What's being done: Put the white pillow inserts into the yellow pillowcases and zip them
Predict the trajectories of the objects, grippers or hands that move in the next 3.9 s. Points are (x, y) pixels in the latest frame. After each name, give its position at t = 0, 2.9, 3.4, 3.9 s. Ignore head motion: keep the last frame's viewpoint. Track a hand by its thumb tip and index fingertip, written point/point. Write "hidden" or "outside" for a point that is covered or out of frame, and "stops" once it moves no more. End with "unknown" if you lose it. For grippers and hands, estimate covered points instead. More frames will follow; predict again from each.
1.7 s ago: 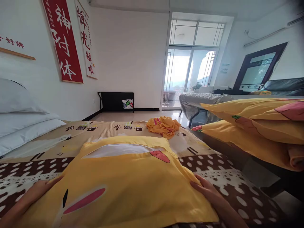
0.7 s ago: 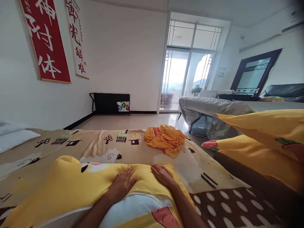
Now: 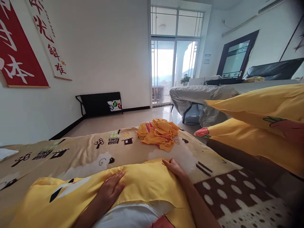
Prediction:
yellow pillowcase with carrot print: (112, 196) outside (103, 208) (104, 202)
white pillow insert: (131, 215) (99, 211) outside (76, 227)
left hand: (123, 184)/(125, 174) (125, 167)/(132, 171) (133, 176)/(135, 177) (128, 171)/(130, 175)

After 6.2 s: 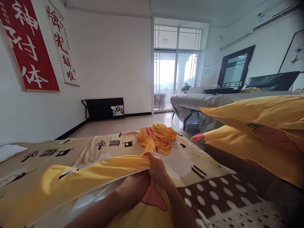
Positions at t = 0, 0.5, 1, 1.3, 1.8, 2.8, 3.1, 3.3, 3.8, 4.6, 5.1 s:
yellow pillowcase with carrot print: (100, 187) (103, 183) (96, 193) (95, 192) stops
white pillow insert: (90, 203) (88, 210) (86, 217) (85, 215) (85, 218) (86, 216) (86, 216) (85, 216) (86, 218) (83, 221) (80, 222)
right hand: (150, 168)/(143, 158) (156, 164)/(150, 161) (152, 166)/(147, 160) (153, 167)/(148, 163) (151, 165)/(145, 160) (149, 165)/(143, 162) (151, 166)/(144, 158) (151, 166)/(143, 161) (150, 166)/(144, 164) (151, 167)/(145, 165) (148, 169)/(147, 172)

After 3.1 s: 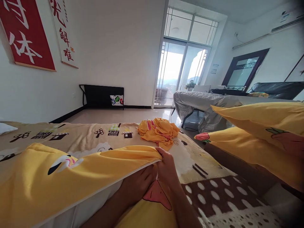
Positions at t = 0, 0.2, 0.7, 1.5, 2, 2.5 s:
white pillow insert: (83, 210) (83, 211) (83, 210) (79, 212) (77, 216) (76, 218)
left hand: (151, 179)/(157, 169) (151, 182)/(157, 172) (150, 176)/(155, 170) (146, 175)/(151, 168) (149, 179)/(151, 186) (147, 171)/(150, 168)
right hand: (157, 161)/(149, 152) (157, 161)/(148, 155) (156, 161)/(149, 158) (157, 162)/(150, 159) (154, 164)/(152, 167) (150, 166)/(151, 169)

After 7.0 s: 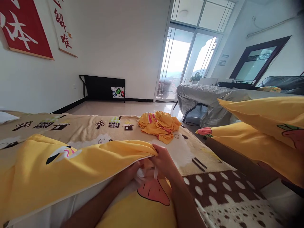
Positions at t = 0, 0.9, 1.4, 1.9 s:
left hand: (142, 160)/(144, 163) (145, 158)/(144, 152) unknown

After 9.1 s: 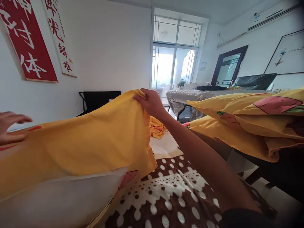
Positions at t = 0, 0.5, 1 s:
yellow pillowcase with carrot print: (85, 155) (90, 162) (92, 160)
white pillow insert: (67, 199) (66, 209) (68, 212)
right hand: (133, 94)/(144, 99) (131, 121)/(134, 120) (134, 148)/(134, 142)

